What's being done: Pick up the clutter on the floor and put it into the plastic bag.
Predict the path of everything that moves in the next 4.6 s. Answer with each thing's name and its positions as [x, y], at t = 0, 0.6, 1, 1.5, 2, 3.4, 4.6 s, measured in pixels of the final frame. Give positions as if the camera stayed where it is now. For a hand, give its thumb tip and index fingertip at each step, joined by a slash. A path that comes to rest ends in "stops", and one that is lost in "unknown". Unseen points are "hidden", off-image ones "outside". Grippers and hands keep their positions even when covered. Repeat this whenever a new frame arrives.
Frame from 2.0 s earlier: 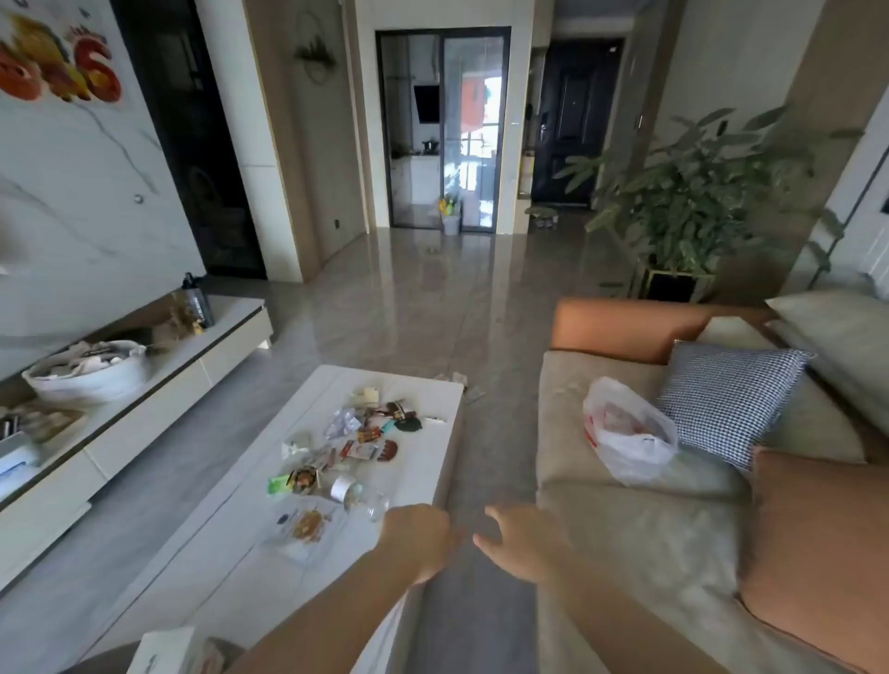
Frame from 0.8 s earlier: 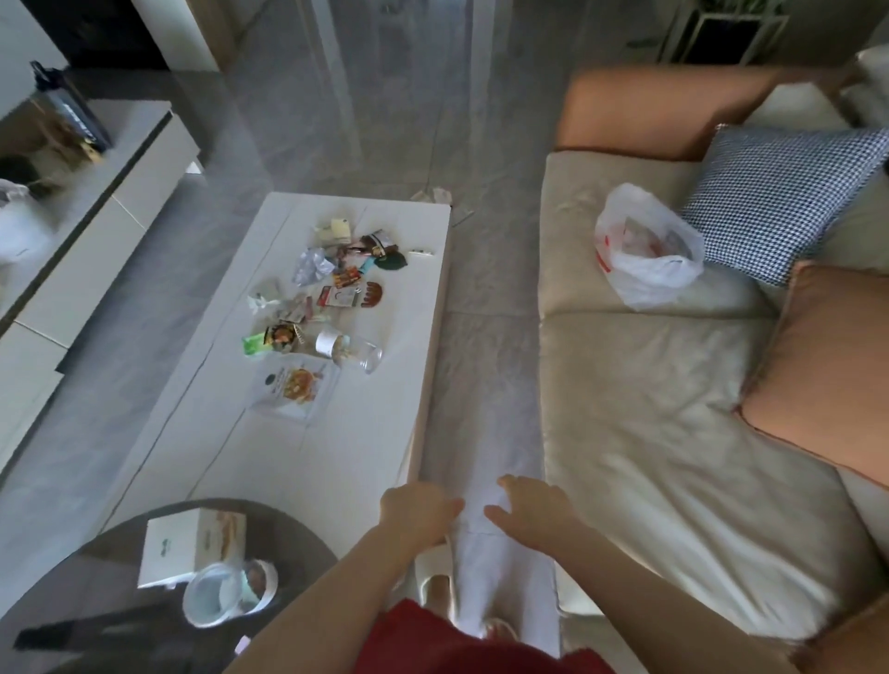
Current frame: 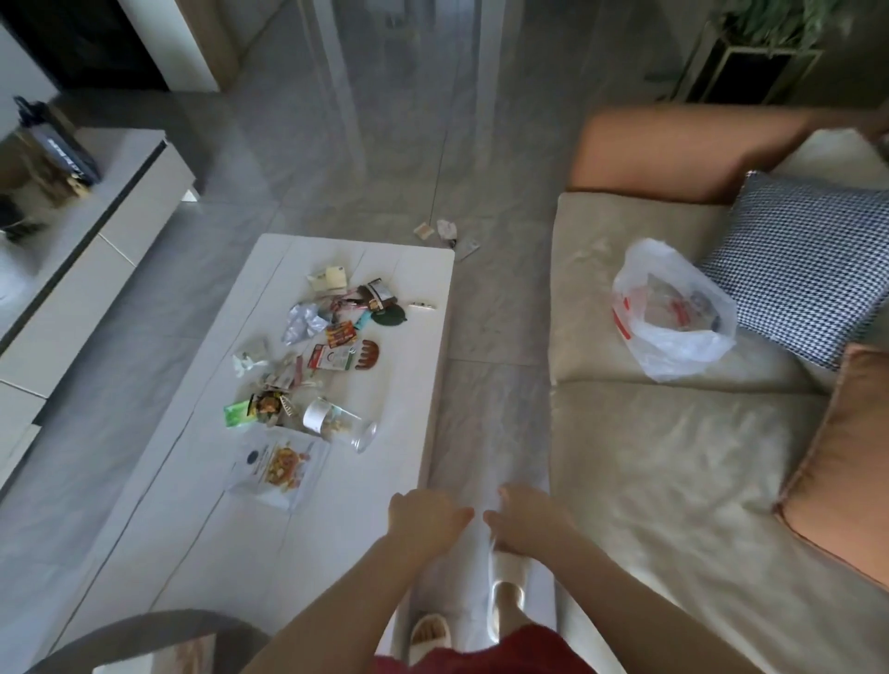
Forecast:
left hand: [468, 502]/[444, 508] [506, 393]/[487, 411] [483, 302]/[467, 319] [464, 253]/[458, 262] [498, 185]/[482, 201] [469, 84]/[459, 104] [393, 80]/[393, 99]
right hand: [485, 508]/[500, 497] [528, 398]/[537, 390] [506, 313]/[519, 311] [495, 252]/[504, 260] [515, 185]/[523, 188] [479, 74]/[483, 80] [398, 66]/[396, 70]

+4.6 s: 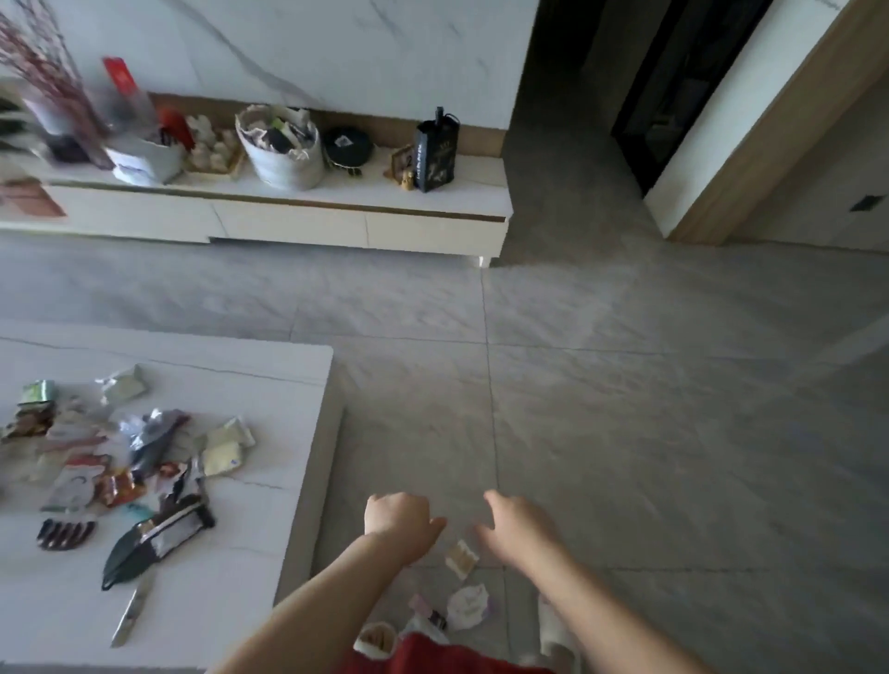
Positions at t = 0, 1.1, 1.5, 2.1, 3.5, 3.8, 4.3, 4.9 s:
pink and white wipes packet: [468, 606] [468, 606] [468, 606] [468, 606] [449, 607] [428, 632] outside outside
bag of cotton swabs: [461, 559] [461, 559] [461, 559] [461, 559] [449, 572] [432, 593] outside outside
left hand: [442, 512]/[418, 516] [510, 667]/outside [504, 652]/[497, 672] [471, 600]/[463, 614] [442, 620]/[444, 625] [414, 648]/[414, 653] outside outside
right hand: [470, 518]/[488, 509] [530, 628]/[518, 597] [508, 609]/[499, 585] [475, 580]/[461, 568] [456, 573]/[453, 567] [440, 596]/[432, 586] outside outside

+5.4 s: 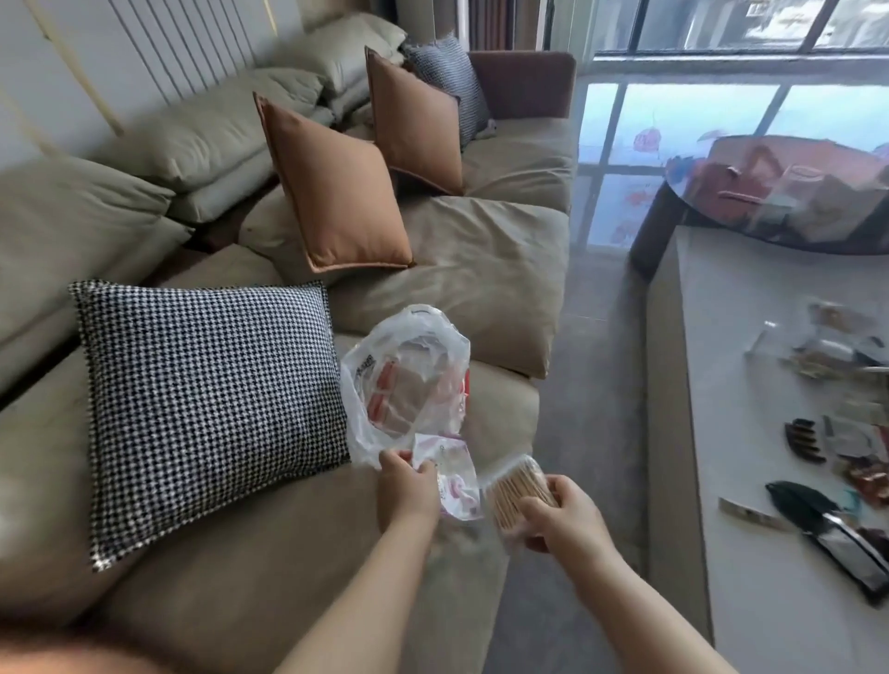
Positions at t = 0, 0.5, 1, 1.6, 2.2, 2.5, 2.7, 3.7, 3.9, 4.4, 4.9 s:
pink and white wipes packet: [450, 475] [393, 413] [391, 386] [389, 413] [389, 413] hidden hidden hidden hidden hidden hidden
bag of cotton swabs: [518, 495] [439, 391] [418, 358] [428, 386] hidden hidden hidden hidden hidden hidden hidden
left hand: [423, 461]/[409, 458] [378, 393]/[364, 391] [388, 372]/[371, 363] [460, 437]/[448, 419] outside outside outside outside outside outside outside
right hand: [529, 507]/[521, 497] [449, 409]/[443, 395] [433, 363]/[431, 353] [497, 454]/[493, 441] outside outside outside outside outside outside outside

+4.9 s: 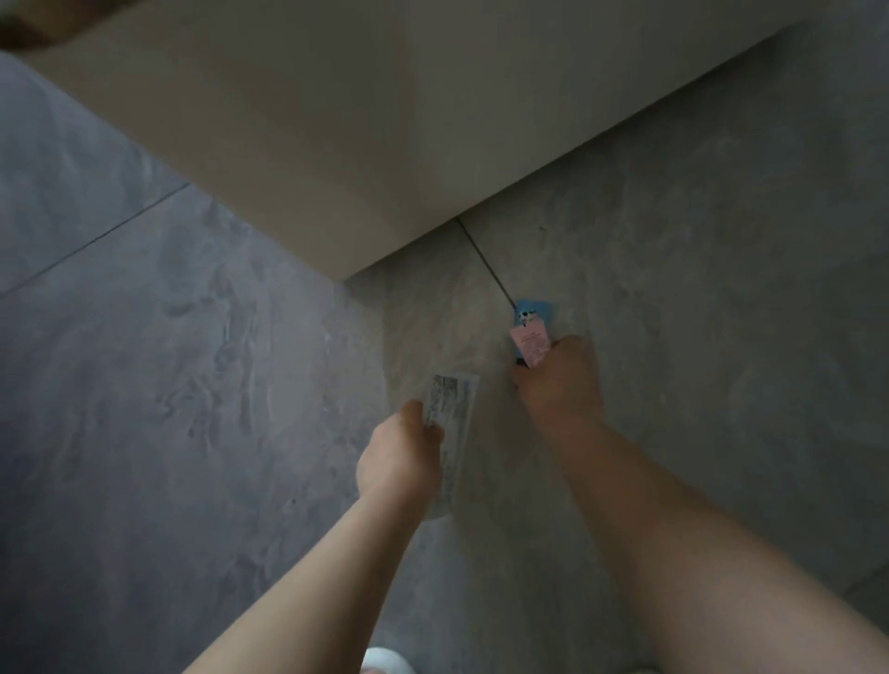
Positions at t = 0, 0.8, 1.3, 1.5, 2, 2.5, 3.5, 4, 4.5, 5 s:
flat white printed sachet: [447, 438] outside hidden hidden hidden hidden hidden hidden hidden hidden
blue hand cream tube: [532, 317] outside hidden hidden hidden hidden hidden hidden hidden hidden

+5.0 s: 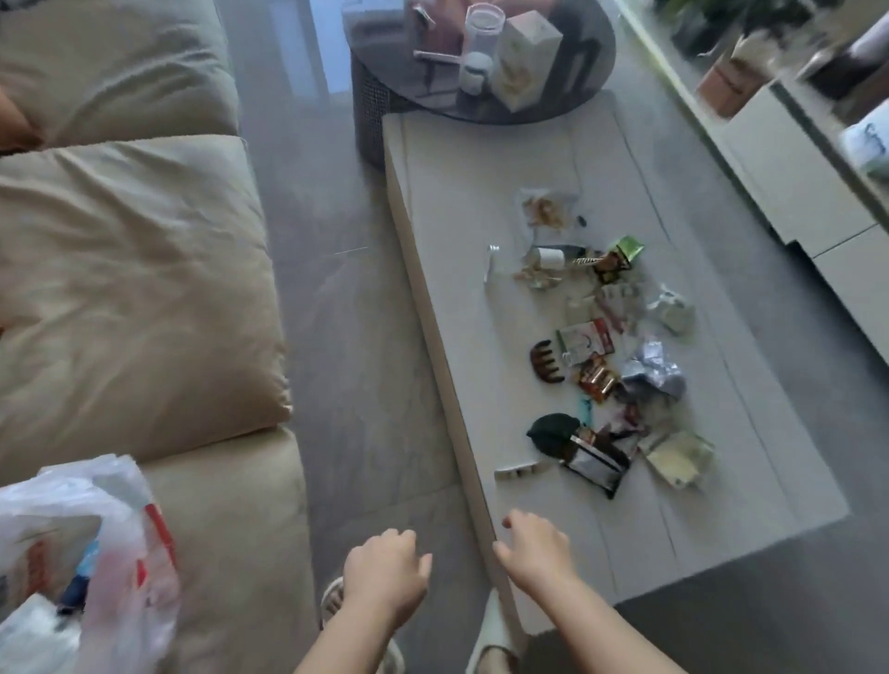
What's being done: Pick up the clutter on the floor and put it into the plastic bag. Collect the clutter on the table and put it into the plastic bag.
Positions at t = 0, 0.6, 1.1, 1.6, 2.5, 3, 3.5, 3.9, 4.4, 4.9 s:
brown snack packet: [597, 463] [597, 463] [597, 463] [581, 455] [675, 480] [662, 476] [693, 498] [700, 496] [632, 458] [389, 479]
beige stick sachet: [521, 471] [521, 471] [521, 471] [535, 469] [599, 460] [636, 442] [654, 433] [648, 440] [566, 421] [286, 508]
white printed stick sachet: hidden [659, 436] [659, 436] [659, 436] [659, 436] [659, 436] [668, 431] [661, 440] [577, 417] [291, 503]
pale yellow packet: [674, 464] [674, 464] [674, 464] [674, 464] [674, 464] [679, 471] [685, 479] [690, 485] [556, 491] [344, 499]
left hand: [431, 548]/[413, 547] [577, 511]/[559, 509] [535, 470]/[533, 462] [526, 468]/[525, 460] [603, 466]/[592, 468] [640, 450]/[632, 452] [654, 438]/[649, 429] [652, 453]/[645, 449] [577, 439]/[581, 437] [300, 528]/[302, 536]
right hand: [495, 533]/[503, 517] [623, 517]/[623, 498] [601, 460]/[610, 428] [587, 459]/[605, 425] [678, 474]/[701, 467] [674, 476]/[687, 463] [704, 489]/[714, 487] [711, 484]/[723, 484] [644, 449]/[654, 434] [360, 485]/[386, 460]

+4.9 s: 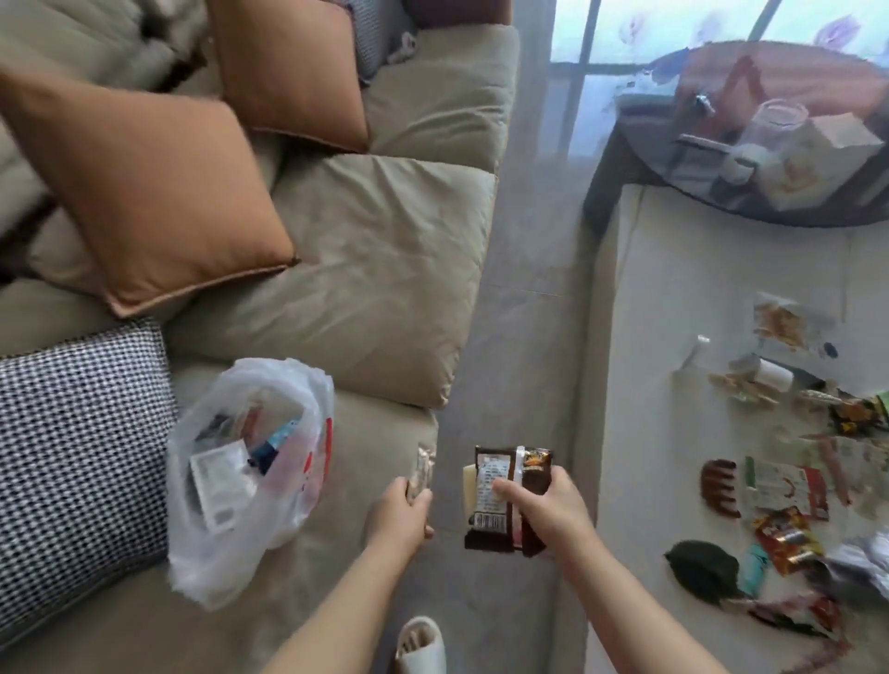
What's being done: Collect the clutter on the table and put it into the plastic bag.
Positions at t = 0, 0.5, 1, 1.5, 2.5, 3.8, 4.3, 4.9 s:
brown snack packet: [510, 499] [284, 452] [246, 411] [246, 411] hidden hidden hidden hidden
beige stick sachet: [420, 472] [193, 451] [204, 450] hidden hidden hidden hidden hidden
white printed stick sachet: [426, 470] [200, 447] hidden hidden hidden hidden hidden hidden
pale yellow packet: [471, 491] [239, 455] [253, 421] [264, 421] hidden hidden hidden hidden
pink stick sachet: [761, 610] [761, 610] [761, 610] [761, 610] [761, 610] [767, 598] [759, 579] [754, 577]
dark green leaf: [703, 571] [703, 571] [703, 571] [703, 571] [703, 571] [703, 571] [703, 571] [679, 558]
left hand: [424, 494]/[424, 501] [196, 473]/[203, 470] [197, 466]/[199, 451] [292, 453]/[298, 443] [760, 649]/[722, 616] [742, 600]/[743, 585] [748, 587]/[734, 576] [750, 586]/[729, 574]
right hand: [492, 485]/[520, 477] [224, 437]/[273, 427] [237, 429]/[253, 419] [333, 449]/[349, 437] outside outside outside outside

